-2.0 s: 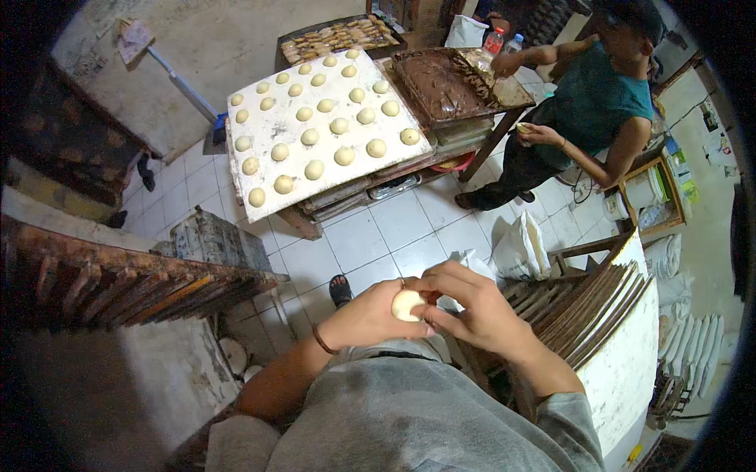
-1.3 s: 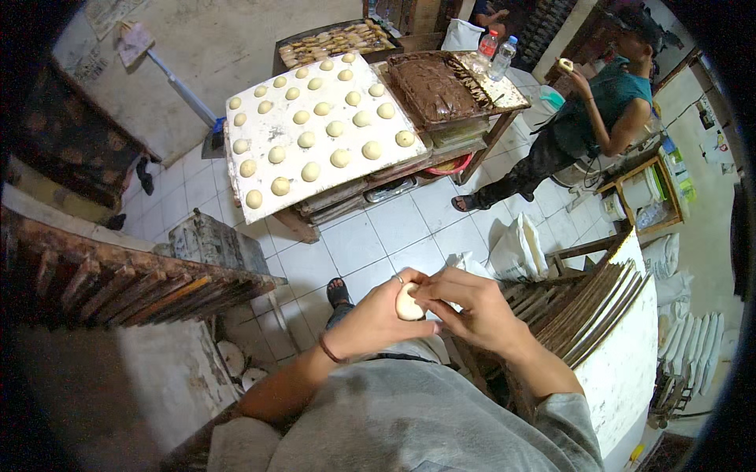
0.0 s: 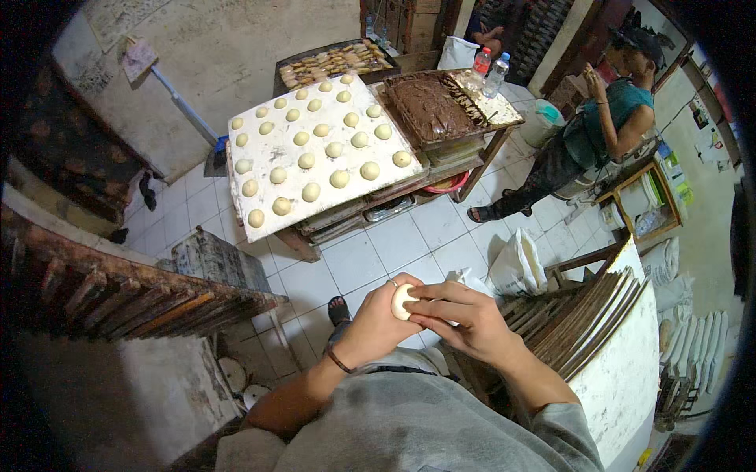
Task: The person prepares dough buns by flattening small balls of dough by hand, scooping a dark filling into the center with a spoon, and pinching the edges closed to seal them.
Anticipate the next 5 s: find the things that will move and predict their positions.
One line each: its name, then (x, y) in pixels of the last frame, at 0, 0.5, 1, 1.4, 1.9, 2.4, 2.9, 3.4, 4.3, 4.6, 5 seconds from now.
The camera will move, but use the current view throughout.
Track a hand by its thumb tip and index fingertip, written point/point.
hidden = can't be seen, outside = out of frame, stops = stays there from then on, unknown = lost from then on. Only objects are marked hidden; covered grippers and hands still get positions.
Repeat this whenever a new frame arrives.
pale dough ball: (404, 302) (414, 297) (407, 310) (403, 301) (385, 304) (376, 302) (375, 307) (323, 281) (263, 247) (271, 154) (271, 153)
left hand: (427, 321)/(422, 292) (442, 303)/(438, 290) (418, 318)/(417, 299) (415, 330)/(427, 314) (367, 277)/(396, 283) (350, 271)/(376, 293) (356, 270)/(370, 295) (331, 276)/(353, 284) (240, 289)/(244, 285) (233, 284)/(238, 284) (234, 252)/(238, 255)
right hand: (419, 321)/(409, 307) (424, 301)/(419, 293) (420, 322)/(410, 297) (417, 336)/(393, 308) (397, 326)/(389, 289) (383, 303)/(388, 293) (371, 303)/(375, 280) (357, 326)/(341, 295) (259, 252)/(257, 234) (266, 166)/(266, 154) (255, 156)/(250, 145)

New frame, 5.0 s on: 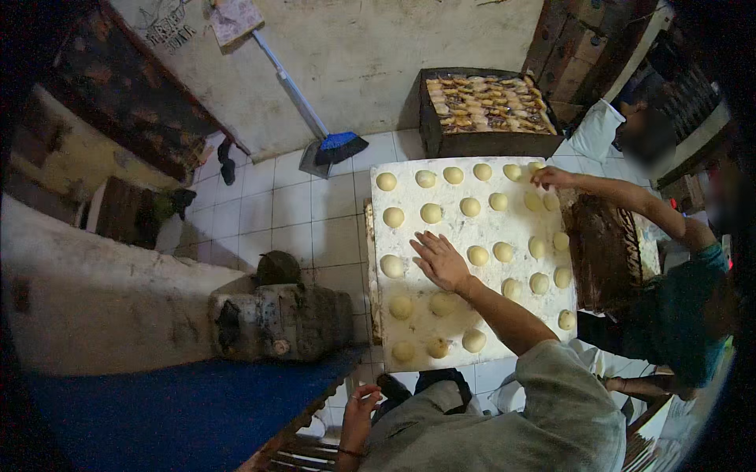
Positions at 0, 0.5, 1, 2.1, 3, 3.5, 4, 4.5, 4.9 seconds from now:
pale dough ball: (477, 255) (461, 309) (437, 370) (492, 439) outside outside (498, 437) (481, 412) (487, 374)
left hand: (372, 394)/(372, 388) (377, 378)/(377, 373) (421, 355)/(452, 354) (499, 468)/(501, 453) outside outside (500, 469)/(503, 455) (488, 409)/(494, 405) (493, 367)/(496, 362)
right hand: (415, 261)/(409, 239) (447, 244)/(445, 228) (465, 376)/(456, 357) (494, 460)/(493, 451) outside outside (513, 462)/(518, 449) (497, 420)/(505, 398) (603, 322)/(607, 315)

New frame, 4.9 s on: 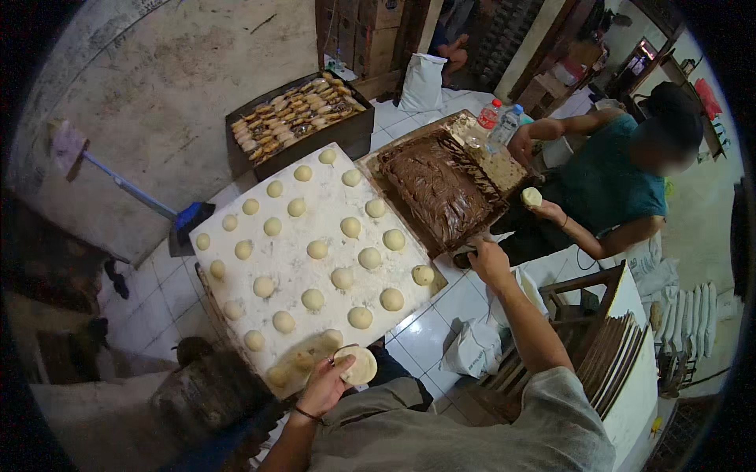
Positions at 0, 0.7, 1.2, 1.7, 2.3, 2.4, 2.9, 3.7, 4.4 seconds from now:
pale dough ball: (356, 365) (361, 309) (435, 224) (456, 230) (395, 246) (396, 251) (410, 256) (392, 251) (351, 412)
metal spoon: hidden (450, 218) (489, 210) (470, 226) (435, 204) (435, 209) (466, 230) (466, 234) hidden
left hand: (346, 358)/(353, 351) (361, 310)/(360, 298) (427, 213)/(428, 212) (435, 196)/(462, 221) (375, 231)/(389, 231) (380, 238)/(391, 239) (398, 241)/(407, 243) (380, 246)/(390, 236) (344, 431)/(342, 396)
right hand: (470, 254)/(472, 245) (457, 231)/(455, 228) (500, 206)/(496, 212) (492, 232)/(487, 226) (449, 211)/(449, 207) (446, 213)/(444, 209) (476, 229)/(473, 232) (472, 237)/(471, 231) (377, 407)/(366, 394)

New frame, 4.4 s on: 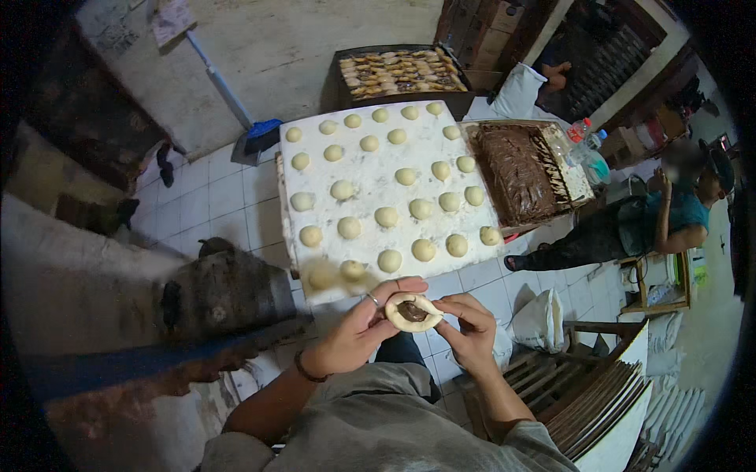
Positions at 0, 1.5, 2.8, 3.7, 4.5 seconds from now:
pale dough ball: (412, 312) (484, 451) (478, 445) (474, 430) (469, 437)
left hand: (403, 325)/(417, 285) (471, 458)/(481, 446) (490, 452)/(486, 431) (454, 413)/(483, 408) (483, 451)/(483, 422)
right hand: (433, 321)/(431, 299) (492, 442)/(494, 436) (493, 448)/(492, 441) (484, 433)/(489, 421) (483, 449)/(480, 441)

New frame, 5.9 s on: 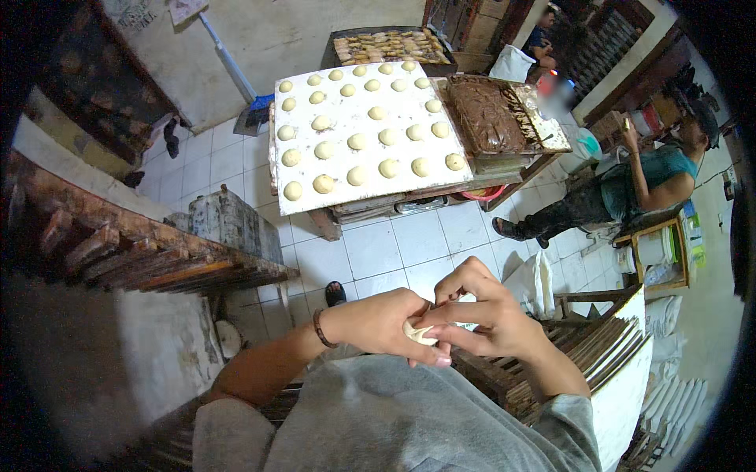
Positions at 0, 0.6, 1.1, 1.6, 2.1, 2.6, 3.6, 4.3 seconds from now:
pale dough ball: (421, 332) (426, 306) (431, 291) (403, 282) (405, 281) (366, 244) (350, 112) hidden
left hand: (441, 360)/(432, 346) (456, 329)/(467, 302) (397, 249)/(446, 237) (382, 245)/(400, 272) (382, 240)/(397, 263) (354, 212)/(361, 233) (281, 178)/(285, 179) (285, 168)/(289, 169)
right hand: (432, 336)/(422, 321) (430, 330)/(431, 284) (430, 310)/(429, 273) (412, 294)/(407, 280) (406, 294)/(402, 269) (375, 255)/(370, 235) (344, 122)/(343, 107) (345, 114)/(343, 101)

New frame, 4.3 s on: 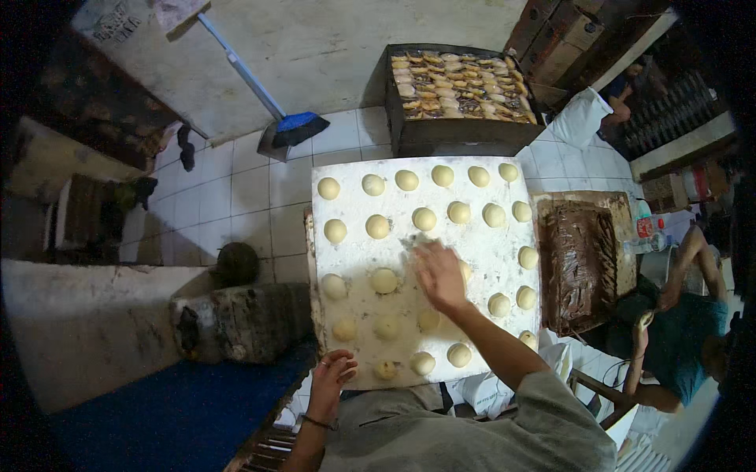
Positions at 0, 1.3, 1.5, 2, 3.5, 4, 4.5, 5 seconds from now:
pale dough ball: (463, 271) (403, 438) (408, 442) (389, 447) (397, 457) (403, 447) (457, 411) (478, 381)
metal spoon: hidden hidden hidden hidden hidden hidden (574, 343) (585, 302)
left hand: (341, 362)/(345, 356) outside/(412, 466) outside/(416, 456) outside/(385, 465) outside outside/(402, 463) (473, 423)/(472, 416) (489, 384)/(485, 379)
right hand: (422, 271)/(421, 250) outside/(412, 457) (408, 468)/(405, 459) (388, 471)/(389, 464) outside (414, 464)/(415, 455) (567, 356)/(577, 344) (580, 316)/(581, 309)

